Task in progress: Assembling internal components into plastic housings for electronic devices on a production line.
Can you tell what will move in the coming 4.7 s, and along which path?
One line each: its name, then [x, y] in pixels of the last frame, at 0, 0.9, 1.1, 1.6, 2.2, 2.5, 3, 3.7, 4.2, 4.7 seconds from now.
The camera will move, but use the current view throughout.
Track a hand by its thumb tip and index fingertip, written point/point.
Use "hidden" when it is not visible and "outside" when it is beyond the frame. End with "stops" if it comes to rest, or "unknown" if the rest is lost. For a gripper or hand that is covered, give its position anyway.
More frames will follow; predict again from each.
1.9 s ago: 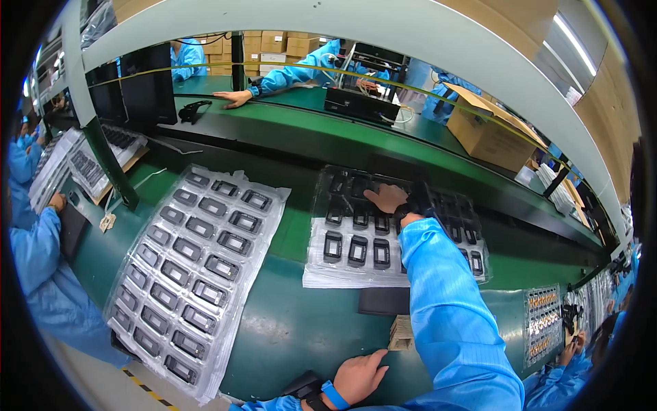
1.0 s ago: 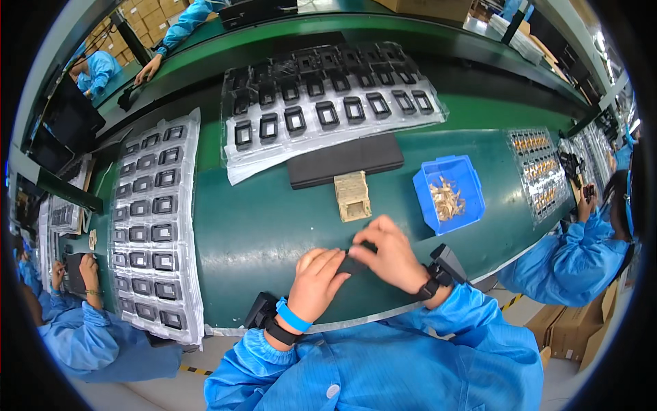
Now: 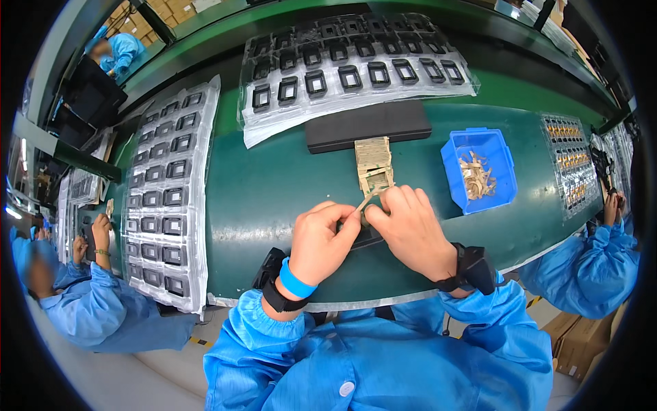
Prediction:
rectangular adhesive frame: [374, 201] [404, 212] [407, 211] [406, 214] [395, 210] [398, 208] [396, 196] hidden hidden hidden
tan backing paper strip: hidden hidden hidden [392, 233] [477, 158] [464, 164] hidden hidden hidden hidden
left hand: [352, 217]/[352, 210] [382, 232]/[385, 234] [385, 232]/[387, 231] [386, 236]/[386, 233] [372, 225]/[380, 231] [379, 230]/[384, 230] [378, 214]/[379, 217] [381, 208]/[380, 213] [381, 209]/[380, 213] [383, 215]/[381, 218]
right hand: [382, 224]/[374, 216] [395, 235]/[402, 227] [400, 237]/[403, 227] [398, 237]/[399, 230] [481, 175]/[480, 168] [480, 176]/[477, 167] [426, 182]/[420, 182] [387, 215]/[384, 204] [391, 221]/[384, 211] [395, 224]/[389, 218]

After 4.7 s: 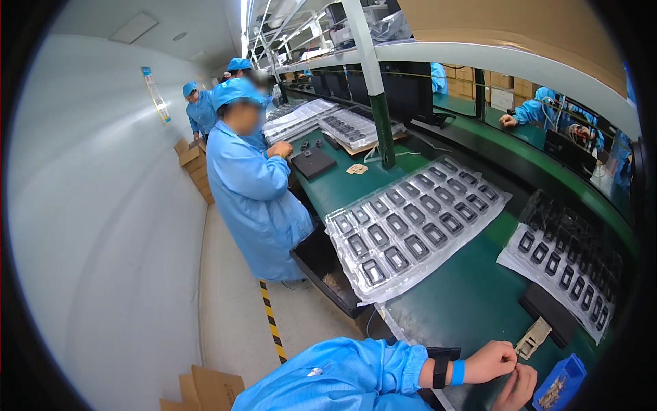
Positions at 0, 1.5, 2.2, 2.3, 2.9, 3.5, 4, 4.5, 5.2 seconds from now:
rectangular adhesive frame: hidden hidden [518, 375] [523, 376] hidden [529, 381] [507, 379] [494, 366] hidden
tan backing paper strip: hidden hidden [510, 371] [513, 362] [556, 387] hidden hidden hidden hidden
left hand: [513, 367]/[508, 368] [513, 378]/[511, 378] [506, 372]/[507, 372] [504, 366]/[506, 367] [554, 390]/[551, 385] [524, 378]/[523, 378] [503, 379]/[502, 376] [482, 377]/[483, 374] [450, 336]/[456, 328]
right hand: [517, 374]/[519, 368] [517, 386]/[520, 383] [525, 379]/[526, 378] [530, 382]/[528, 381] unknown

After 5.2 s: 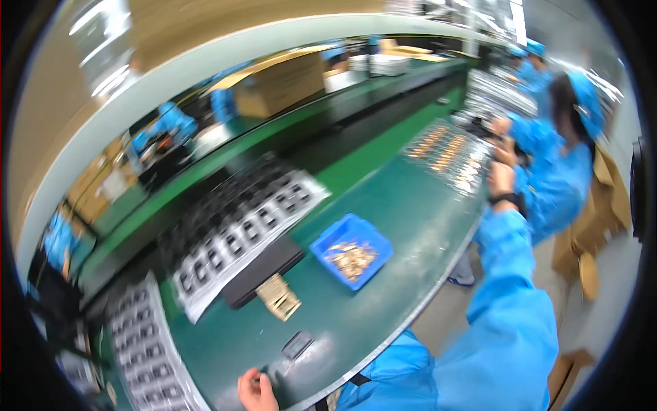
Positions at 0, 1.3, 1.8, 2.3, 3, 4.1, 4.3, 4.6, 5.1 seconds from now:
left hand: [264, 378]/[256, 371] [313, 370]/[302, 366] [315, 371]/[303, 365] [314, 371]/[303, 365] [314, 371]/[303, 364] [326, 369]/[296, 359] [300, 354]/[287, 343] [299, 349]/[295, 341] [301, 348]/[297, 341]
right hand: [493, 165]/[490, 171] [313, 342]/[316, 340] [315, 343]/[317, 340] [314, 343]/[316, 341] [314, 344]/[317, 341] [317, 330]/[313, 325] [316, 336]/[311, 331] [314, 339]/[310, 334] [310, 338]/[311, 336]

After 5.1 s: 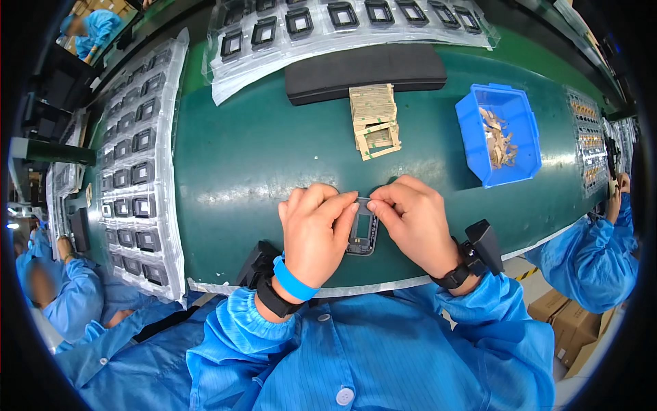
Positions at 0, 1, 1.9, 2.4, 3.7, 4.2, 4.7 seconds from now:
black plastic housing: [361, 226] [349, 235] [344, 236] [349, 233] [351, 231] [351, 221] [360, 229]
left hand: [352, 212]/[353, 200] [341, 262]/[351, 251] [347, 262]/[355, 247] [344, 263]/[353, 249] [341, 227]/[340, 216] [338, 222]/[326, 222] [346, 230]/[337, 211]
right hand: [374, 206]/[377, 204] [384, 245]/[364, 231] [343, 231]/[341, 225] [379, 222]/[374, 220] [442, 195]/[443, 183] [371, 219]/[375, 219] [384, 220]/[383, 210]

